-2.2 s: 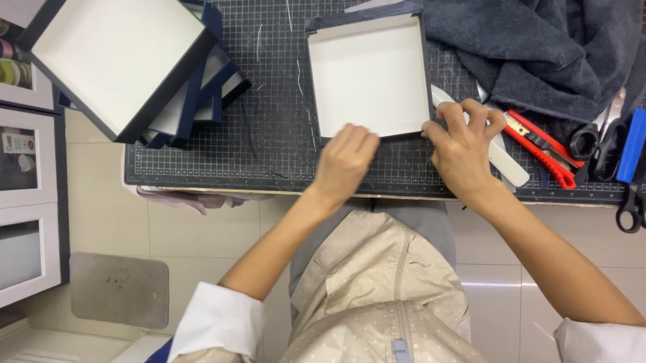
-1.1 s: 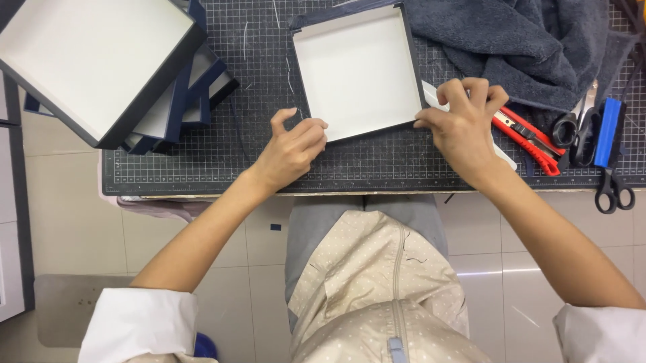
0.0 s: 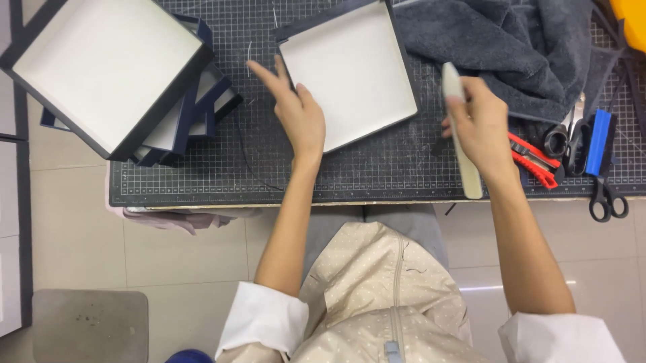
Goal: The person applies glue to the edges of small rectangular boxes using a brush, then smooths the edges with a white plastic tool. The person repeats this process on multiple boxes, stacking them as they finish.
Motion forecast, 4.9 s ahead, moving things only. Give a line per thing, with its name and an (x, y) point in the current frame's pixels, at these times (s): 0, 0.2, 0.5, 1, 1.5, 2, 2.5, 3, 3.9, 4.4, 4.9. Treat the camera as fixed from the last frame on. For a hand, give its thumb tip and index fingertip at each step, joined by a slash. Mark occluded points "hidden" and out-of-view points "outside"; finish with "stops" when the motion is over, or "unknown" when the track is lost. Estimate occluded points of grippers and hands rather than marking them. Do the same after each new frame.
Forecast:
shallow dark box with white interior: (346, 77) (336, 79) (398, 91) (399, 87) (404, 88) (394, 92) (382, 98) (368, 102) (354, 111) (342, 113) (359, 106)
white plastic bone folder: (461, 131) (463, 162) (452, 152) (426, 184) (443, 154) (443, 157) (430, 175) (437, 163) (442, 153) (445, 146) (440, 161)
left hand: (299, 87)/(247, 65) (313, 92)/(246, 80) (343, 132)/(344, 106) (345, 131)/(348, 107) (346, 148)/(345, 111) (340, 151)/(341, 111) (340, 124)/(339, 106) (340, 124)/(334, 113) (354, 140)/(323, 108) (349, 166)/(333, 141) (359, 170)/(337, 126)
right hand: (453, 97)/(451, 85) (431, 143)/(423, 112) (416, 115)/(412, 103) (382, 150)/(380, 149) (412, 113)/(415, 112) (414, 123)/(406, 120) (381, 161)/(379, 158) (385, 149)/(380, 145) (401, 154)/(377, 126) (417, 154)/(379, 120) (423, 169)/(400, 136)

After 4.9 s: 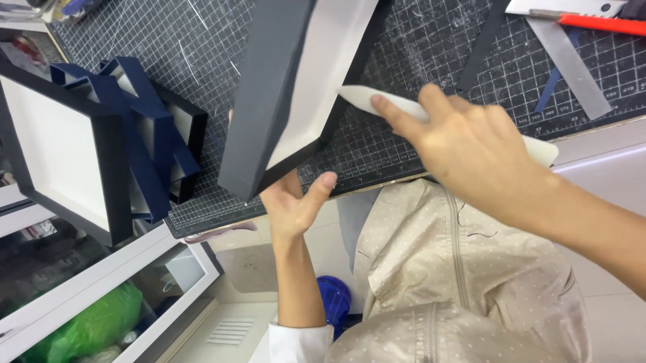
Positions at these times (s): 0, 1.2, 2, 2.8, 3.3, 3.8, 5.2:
shallow dark box with white interior: (301, 86) (319, 91) (322, 80) (333, 64) (339, 46) (309, 77) (318, 98)
white plastic bone folder: (446, 123) (400, 194) (431, 153) (461, 116) (471, 86) (510, 249) (439, 160)
left hand: (331, 175)/(284, 126) (318, 148)/(304, 171) (322, 158)/(296, 124) (310, 128)/(281, 102) (304, 124)/(276, 100) outside (391, 164)/(396, 35)
right hand: (436, 129)/(380, 97) (335, 167)/(368, 190) (407, 136)/(374, 94) (418, 89)/(423, 46) (428, 55)/(427, 14) (518, 256)/(484, 210) (446, 138)/(433, 117)

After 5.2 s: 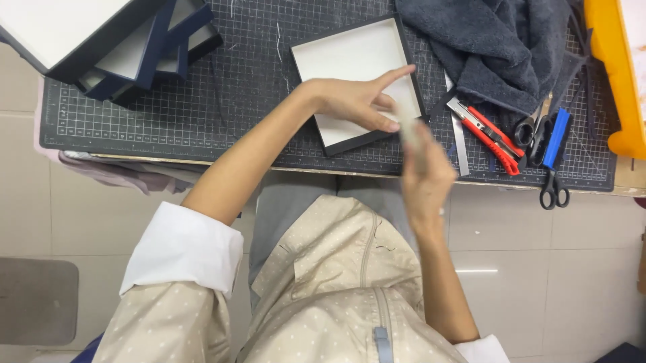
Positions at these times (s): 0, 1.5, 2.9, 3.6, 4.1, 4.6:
shallow dark box with white interior: (355, 79) (347, 76) (349, 78) (348, 93) (342, 93) (346, 79)
white plastic bone folder: (414, 151) (461, 154) (459, 148) (383, 177) (390, 158) (438, 61)
left hand: (402, 133)/(409, 77) (375, 136)/(373, 138) (304, 130)/(305, 136) (368, 176)/(368, 124) (366, 170)/(372, 131) (372, 173)/(370, 114)
right hand: (412, 146)/(420, 125) (394, 132)/(385, 132) (415, 135)/(419, 123) (370, 168)/(375, 135) (387, 153)/(392, 123) (437, 73)/(438, 39)

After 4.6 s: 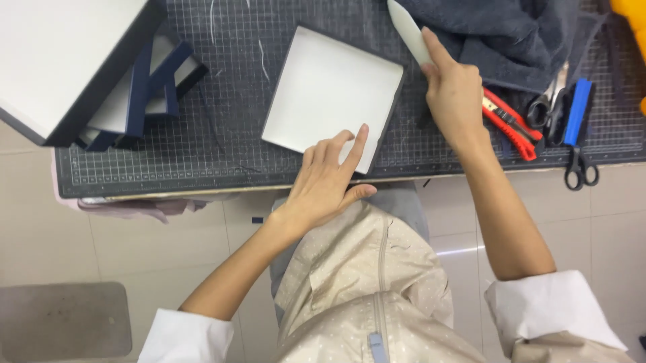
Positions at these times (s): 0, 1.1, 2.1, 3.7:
shallow dark box with white interior: (333, 99) (336, 74) (344, 78) (337, 88)
white plastic bone folder: (429, 61) (409, 115) (388, 149) (417, 117)
left hand: (374, 190)/(364, 130) (368, 44)/outside (391, 49)/outside (392, 55)/(388, 22)
right hand: (430, 72)/(427, 37) (409, 127)/(399, 96) (362, 132)/(362, 122) (388, 94)/(394, 97)

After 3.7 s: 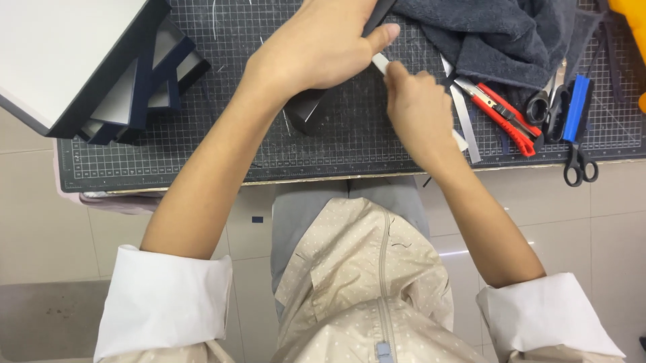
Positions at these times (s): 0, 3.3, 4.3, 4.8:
shallow dark box with white interior: (338, 71) hidden (353, 47) (359, 41)
white plastic bone folder: (419, 103) (407, 125) (407, 152) (396, 158)
right hand: (389, 80)/(395, 83) (369, 120)/(356, 126) (360, 146)/(355, 123) (354, 143)/(328, 126)

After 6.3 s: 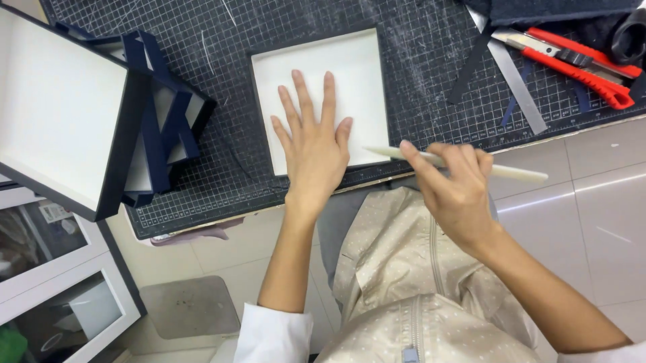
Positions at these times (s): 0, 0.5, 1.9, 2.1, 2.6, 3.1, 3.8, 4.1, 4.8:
shallow dark box with white interior: (320, 101) (318, 99) outside outside (49, 144) stops
white plastic bone folder: (456, 163) (451, 148) (478, 45) (478, 41) (472, 41) (521, 3) (496, 55) stops
shallow dark box with white interior: hidden hidden outside outside outside outside (351, 69) (351, 79) (362, 75)
left hand: (348, 118)/(327, 73) (348, 116)/(323, 73) (49, 179)/(58, 184) (78, 176)/(81, 176) (14, 175)/outside outside (398, 134)/(391, 97) (374, 81)/outside (449, 100)/(453, 32)
right hand: (411, 158)/(404, 143) (404, 132)/(391, 121) (443, 45)/(439, 14) (445, 42)/(441, 12) (450, 42)/(440, 16) (517, 9)/outside outside outside outside

